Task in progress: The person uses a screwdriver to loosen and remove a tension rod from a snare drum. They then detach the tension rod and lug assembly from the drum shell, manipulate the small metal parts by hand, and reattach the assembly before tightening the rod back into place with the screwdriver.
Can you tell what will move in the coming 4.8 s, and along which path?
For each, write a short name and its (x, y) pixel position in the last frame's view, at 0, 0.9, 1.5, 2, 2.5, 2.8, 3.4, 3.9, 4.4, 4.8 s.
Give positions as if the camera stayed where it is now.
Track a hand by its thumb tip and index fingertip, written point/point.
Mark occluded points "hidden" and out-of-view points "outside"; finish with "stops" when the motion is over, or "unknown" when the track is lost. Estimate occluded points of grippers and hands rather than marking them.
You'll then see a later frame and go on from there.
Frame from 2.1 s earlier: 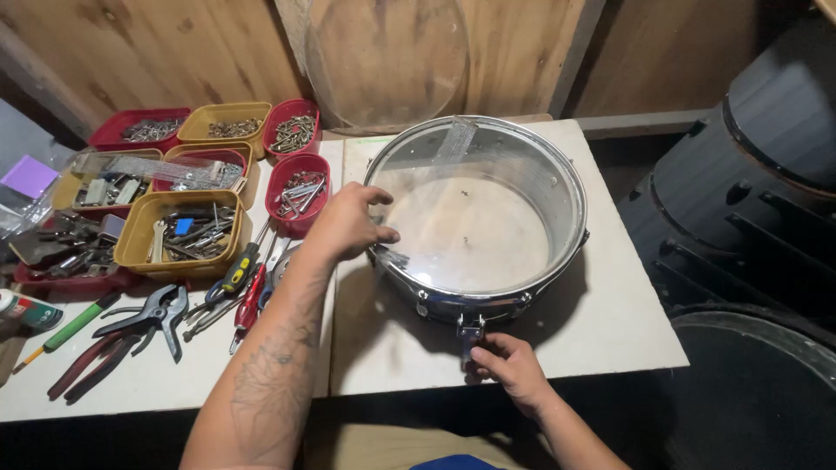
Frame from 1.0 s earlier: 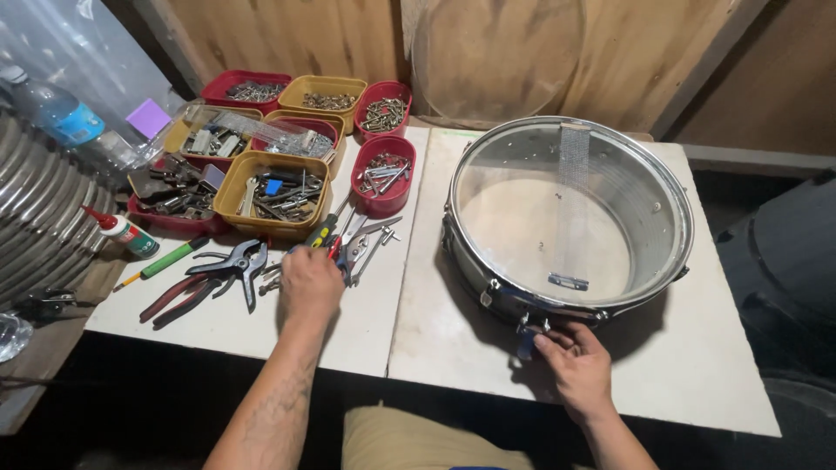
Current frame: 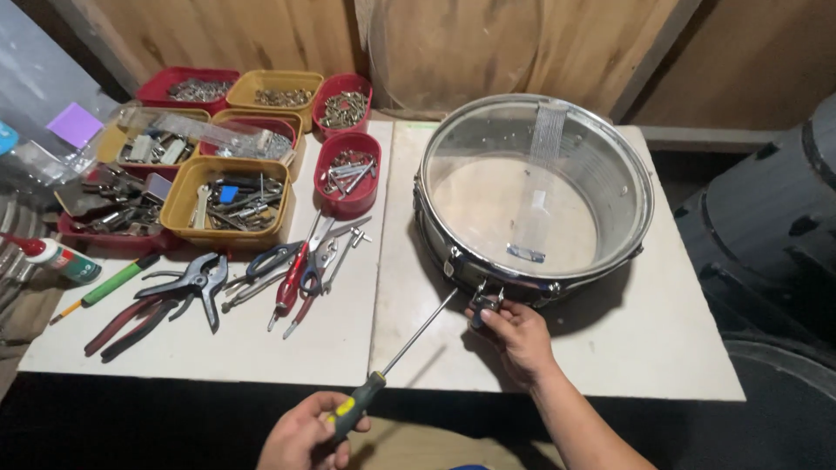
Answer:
green and yellow screwdriver: (379, 376) (406, 375) (409, 374) (410, 379) (410, 380) (411, 381) (416, 382) (414, 380) (405, 379) (411, 389)
left hand: (334, 422)/(352, 409) (386, 407)/(379, 386) (368, 437)/(379, 410) (371, 407)/(370, 398) (372, 406)/(379, 404) (379, 431)/(372, 411) (384, 424)/(377, 410) (389, 426)/(379, 407) (385, 428)/(370, 402) (388, 438)/(376, 409)
right hand: (484, 313)/(482, 302) (476, 315)/(480, 303) (477, 315)/(479, 304) (476, 315)/(480, 302) (479, 316)/(484, 301) (484, 316)/(486, 302) (489, 315)/(513, 324) (495, 317)/(496, 287) (491, 319)/(493, 306) (495, 324)/(487, 307)

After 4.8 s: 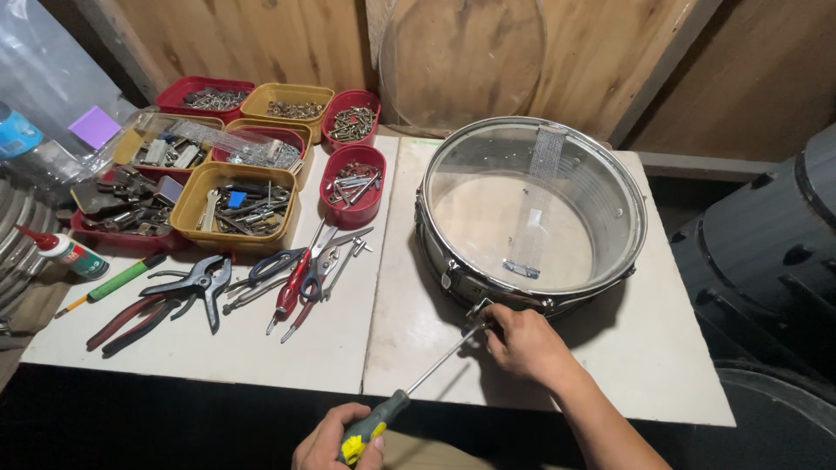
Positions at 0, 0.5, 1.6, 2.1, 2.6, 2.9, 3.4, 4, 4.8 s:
green and yellow screwdriver: (405, 394) (412, 392) (415, 396) (422, 401) (425, 404) (429, 405) (425, 403) (435, 403) (348, 316)
left hand: (379, 442)/(369, 413) (389, 439)/(379, 411) (384, 445)/(386, 409) (393, 426)/(391, 415) (394, 420)/(401, 429) (396, 424)/(401, 430) (418, 445)/(395, 420) (406, 407)/(414, 422) (334, 347)/(320, 341)
right hand: (490, 335)/(483, 319) (488, 333)/(483, 318) (490, 330)/(485, 313) (489, 329)/(486, 315) (490, 329)/(486, 315) (489, 329)/(485, 315) (491, 329)/(486, 315) (499, 325)/(490, 310) (502, 315)/(494, 296)

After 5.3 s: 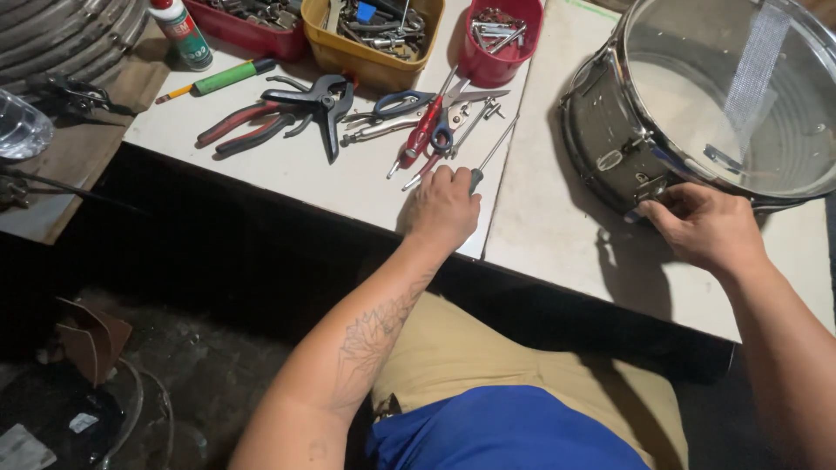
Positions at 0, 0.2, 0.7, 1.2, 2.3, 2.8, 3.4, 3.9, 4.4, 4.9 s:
green and yellow screwdriver: (478, 172) (482, 173) (495, 156) (478, 176) stops
left hand: (478, 197)/(465, 183) (485, 198)/(467, 184) (517, 196)/(508, 174) (550, 248)/(548, 241) (643, 207)/(635, 207) (640, 214)/(638, 208) (654, 204)/(642, 212) (664, 206)/(649, 212) (664, 207)/(650, 210) (659, 211)/(653, 210)
right hand: (644, 205)/(659, 211) (652, 209)/(665, 211) (652, 209)/(665, 209) (652, 221)/(661, 205) stops

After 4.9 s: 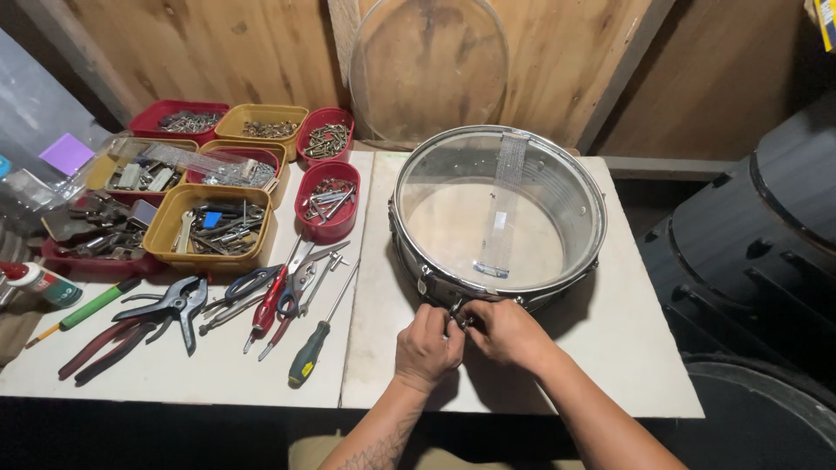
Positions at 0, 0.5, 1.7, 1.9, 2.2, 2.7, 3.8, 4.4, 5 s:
left hand: (452, 323)/(447, 323) (451, 317)/(447, 326) (451, 322)/(449, 318) (452, 319)/(444, 328) (449, 323)/(446, 325) (452, 318)/(444, 330) (451, 319)/(444, 328) (407, 338)/(404, 340) (457, 329)/(458, 329)

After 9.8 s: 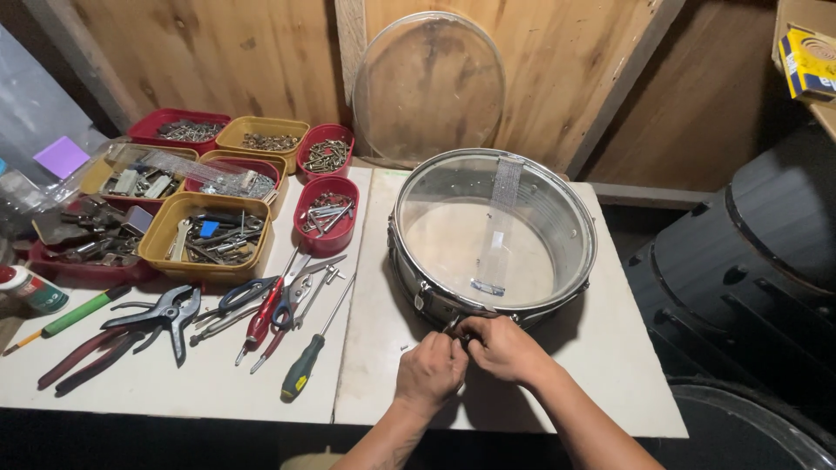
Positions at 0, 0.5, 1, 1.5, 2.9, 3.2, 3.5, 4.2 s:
small metal clamp plate: hidden hidden hidden hidden (446, 334) (449, 336) (444, 333) (449, 370)
left hand: (456, 343)/(448, 354) (441, 341)/(442, 340) (439, 337)/(439, 340) (440, 336)/(441, 337) (437, 326)/(438, 328) (433, 326)/(436, 326) (435, 325)/(433, 329) (440, 356)/(442, 357)
right hand: (475, 341)/(458, 335) (459, 335)/(461, 334) (459, 334)/(467, 328) (460, 331)/(470, 327) (461, 326)/(470, 329) (463, 331)/(473, 328) (462, 327)/(469, 324) (465, 375)/(463, 364)

